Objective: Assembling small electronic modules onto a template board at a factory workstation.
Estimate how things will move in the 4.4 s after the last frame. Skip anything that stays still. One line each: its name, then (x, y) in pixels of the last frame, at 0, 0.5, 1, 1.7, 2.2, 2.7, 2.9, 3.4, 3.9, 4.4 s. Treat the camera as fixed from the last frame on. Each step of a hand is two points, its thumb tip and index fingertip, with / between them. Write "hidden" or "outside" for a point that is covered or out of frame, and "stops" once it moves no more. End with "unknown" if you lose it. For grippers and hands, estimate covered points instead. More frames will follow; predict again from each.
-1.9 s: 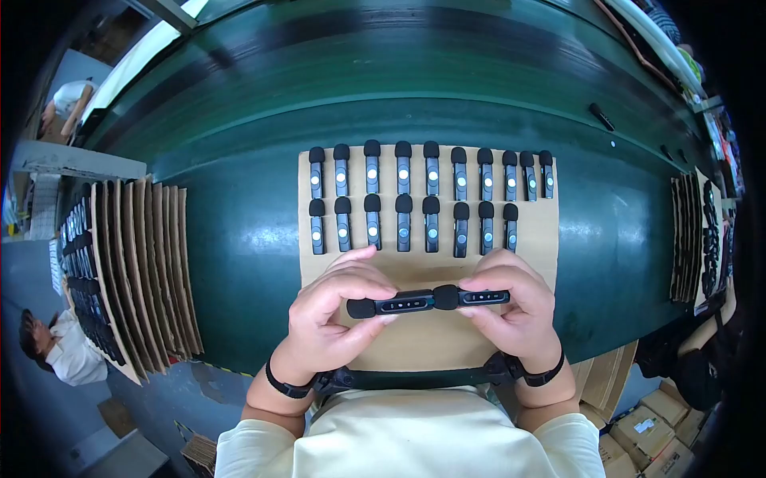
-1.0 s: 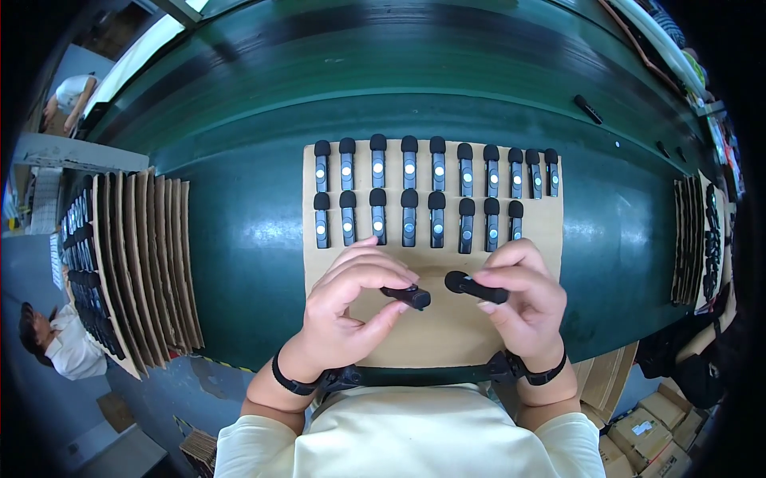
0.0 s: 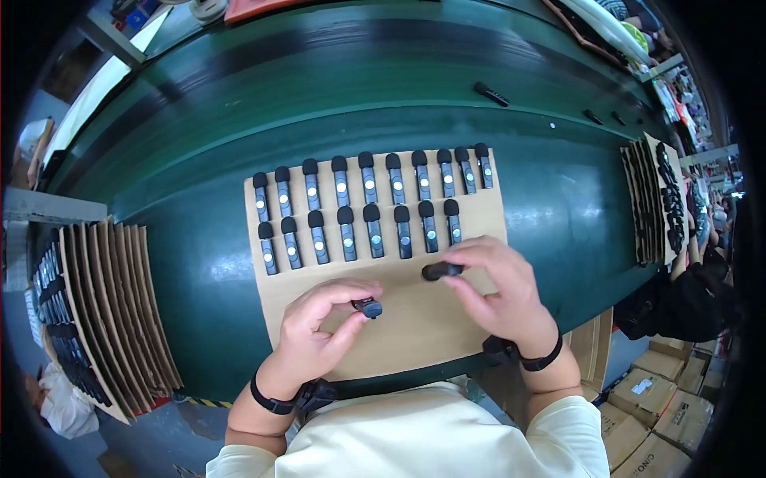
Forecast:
black clip-on microphone: (443, 270) (475, 236) (484, 227) stops
black clip-on microphone: (367, 307) (371, 309) (375, 314) (494, 238) (493, 231) (504, 219) stops
black clip-on microphone: (491, 93) (491, 93) (491, 93) (491, 93) (491, 93) (491, 93) (491, 93) (491, 93) (491, 93) (340, 90)
black clip-on microphone: (592, 116) (592, 116) (592, 116) (592, 116) (592, 116) (592, 116) (592, 116) (540, 95) (446, 311) (424, 286)
left hand: (365, 316)/(367, 291) (369, 318)/(370, 297) (374, 321)/(371, 301) (386, 339)/(385, 312) (386, 342)/(386, 316) (388, 343)/(388, 316) (392, 341)/(390, 316) (355, 327)/(351, 304) (303, 103)/(299, 97) (314, 103)/(319, 87)
right hand: (448, 284)/(451, 261) (485, 263)/(486, 254) (453, 294)/(447, 270) (499, 255)/(500, 239) (503, 257)/(503, 250) (516, 224)/(517, 208) (539, 157)/(541, 140) (530, 108)/(531, 96) (425, 319)/(424, 288) (398, 298)/(396, 278)

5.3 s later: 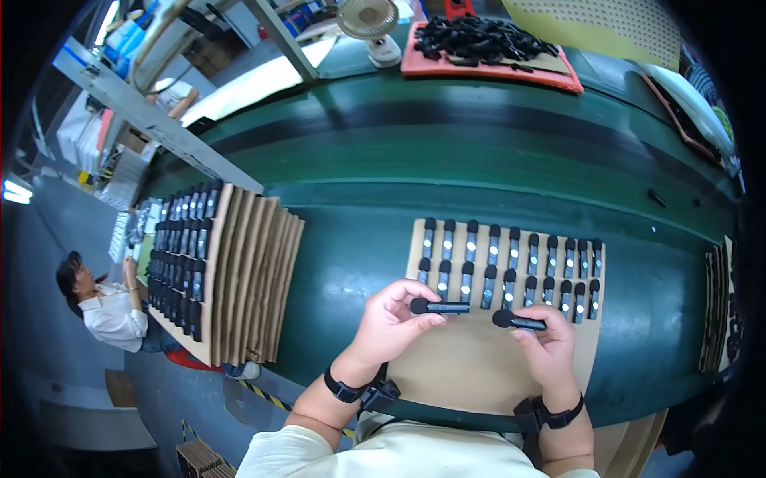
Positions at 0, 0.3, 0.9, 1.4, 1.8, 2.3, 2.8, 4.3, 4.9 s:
black clip-on microphone: (439, 307) (441, 321) (446, 327) (452, 329) (453, 331) (452, 330) (446, 327) (412, 329) (418, 322)
black clip-on microphone: (519, 320) (504, 317) (488, 317) (494, 318) (499, 322) (497, 323) (496, 321) (434, 325) (438, 326)
left hand: (436, 318)/(435, 295) (440, 337)/(436, 316) (447, 341)/(447, 319) (453, 344)/(455, 322) (451, 346)/(454, 326) (453, 346)/(456, 324) (453, 340)/(458, 324) (412, 353)/(411, 347) (415, 352)/(419, 341)
right hand: (507, 334)/(515, 314) (504, 340)/(511, 321) (497, 348)/(503, 326) (500, 347)/(508, 326) (499, 349)/(506, 328) (500, 349)/(505, 329) (510, 347)/(512, 327) (454, 352)/(449, 342) (452, 353)/(441, 339)

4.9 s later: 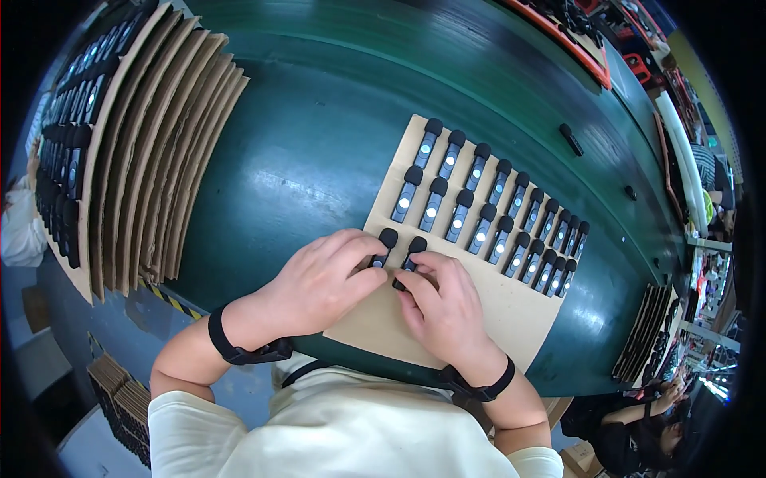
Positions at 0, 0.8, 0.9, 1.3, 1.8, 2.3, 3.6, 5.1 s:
black clip-on microphone: (571, 140) (571, 140) (571, 140) (571, 140) (530, 102) (486, 44) (468, 353) (453, 306)
black clip-on microphone: (631, 192) (631, 192) (631, 192) (631, 192) (608, 167) (632, 202) (544, 371) (532, 323)
left hand: (366, 287)/(376, 276) (400, 207)/(410, 185) (407, 187)/(418, 164) (477, 82)/(495, 69) (482, 94)/(497, 84) (435, 33)/(439, 30) (432, 343)/(437, 316) (438, 323)/(440, 288)
right hand: (407, 294)/(402, 276) (488, 289)/(498, 263) (508, 283)/(518, 257) (610, 208)/(617, 194) (593, 172)/(592, 159) (594, 183)/(600, 178) (484, 348)/(508, 327) (476, 328)/(500, 310)

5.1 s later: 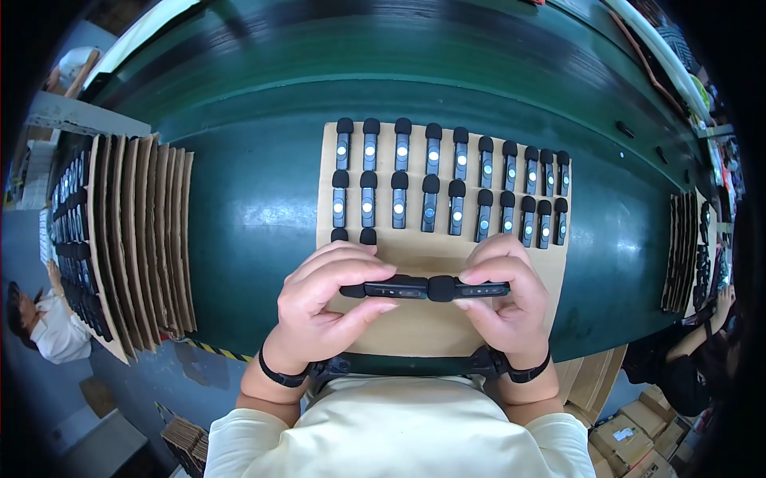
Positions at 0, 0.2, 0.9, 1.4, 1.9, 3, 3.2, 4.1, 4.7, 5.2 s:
black clip-on microphone: (385, 288) (388, 285) (414, 292) (401, 265) (401, 257) (417, 246) stops
black clip-on microphone: (468, 289) (467, 286) (434, 296) (432, 272) (425, 264) stops
black clip-on microphone: (625, 129) (625, 129) (625, 129) (625, 129) (625, 129) (565, 103) (555, 95) (443, 289) (435, 293) (451, 285)
left hand: (397, 304)/(384, 272) (393, 297)/(393, 269) (403, 298)/(416, 281) (396, 305)/(405, 291) (399, 307)/(405, 294) (402, 294)/(405, 283) (410, 287)/(416, 275) (429, 303)/(431, 274) (430, 306)/(438, 281) (424, 296)/(430, 266)
right hand: (449, 300)/(462, 277) (454, 303)/(466, 281) (431, 303)/(435, 284) (439, 299)/(442, 287) (433, 301)/(422, 287) (578, 109)/(579, 96) (569, 113)/(567, 102) (460, 304)/(467, 270) (457, 305)/(460, 285) (452, 306)/(456, 285)

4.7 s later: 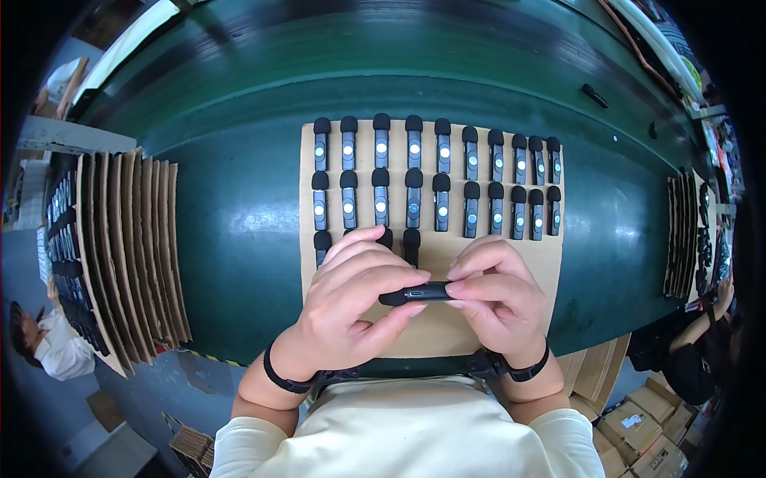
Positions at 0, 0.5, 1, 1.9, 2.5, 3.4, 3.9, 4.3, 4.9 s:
black clip-on microphone: (419, 293) (431, 286) (435, 268) (441, 255) stops
black clip-on microphone: (594, 96) (594, 96) (594, 96) (594, 96) (480, 222) (445, 292) (437, 292) (438, 295) (429, 297)
left hand: (417, 306)/(422, 280) (412, 295)/(416, 264) (404, 287)/(418, 258) (408, 276)/(410, 259) (400, 275)/(393, 243) (423, 306)/(417, 275) (424, 303)/(426, 275) stops
right hand: (445, 303)/(446, 283) (441, 304)/(442, 283) (449, 303)/(444, 289) (567, 93)/(567, 78) (484, 247)/(483, 215) (435, 306)/(441, 276) (435, 304)/(444, 274) unknown

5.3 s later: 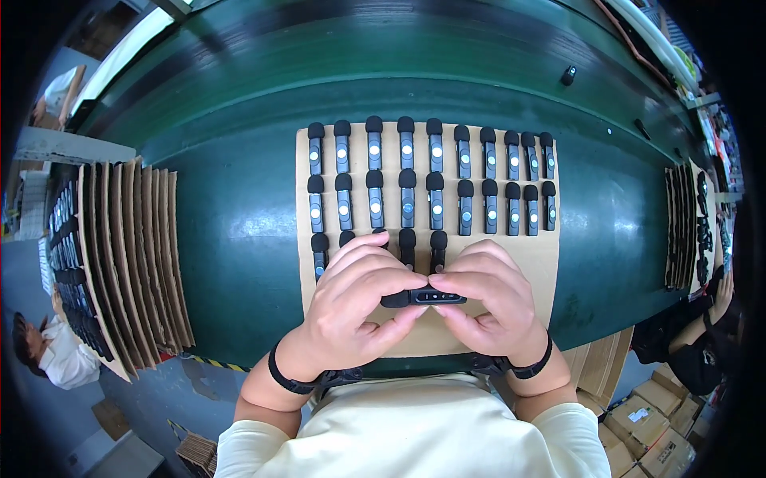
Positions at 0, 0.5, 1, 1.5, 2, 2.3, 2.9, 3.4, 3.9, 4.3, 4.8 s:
black clip-on microphone: (424, 296) (435, 298) (468, 272) (467, 268) (467, 242) stops
black clip-on microphone: (569, 75) (569, 75) (569, 75) (569, 75) (569, 75) (569, 75) (467, 55) (415, 283) (425, 290) (426, 293) (436, 292)
left hand: (424, 306)/(424, 278) (422, 302)/(418, 280) (423, 297)/(416, 272) (420, 291)/(414, 272) (416, 295)/(412, 280) (414, 284)/(410, 271) (407, 285)/(404, 265) (411, 295)/(405, 261) (421, 300)/(418, 269) (419, 304)/(421, 281) (422, 295)/(424, 273)
right hand: (436, 304)/(435, 280) (439, 306)/(443, 288) (474, 285)/(482, 269) (474, 299)/(476, 292) (529, 233)/(531, 205) (538, 88)/(530, 65) (500, 79)/(490, 64) (450, 292)/(445, 260) (442, 299)/(452, 266) (439, 308)/(449, 274) (441, 301)/(449, 283)

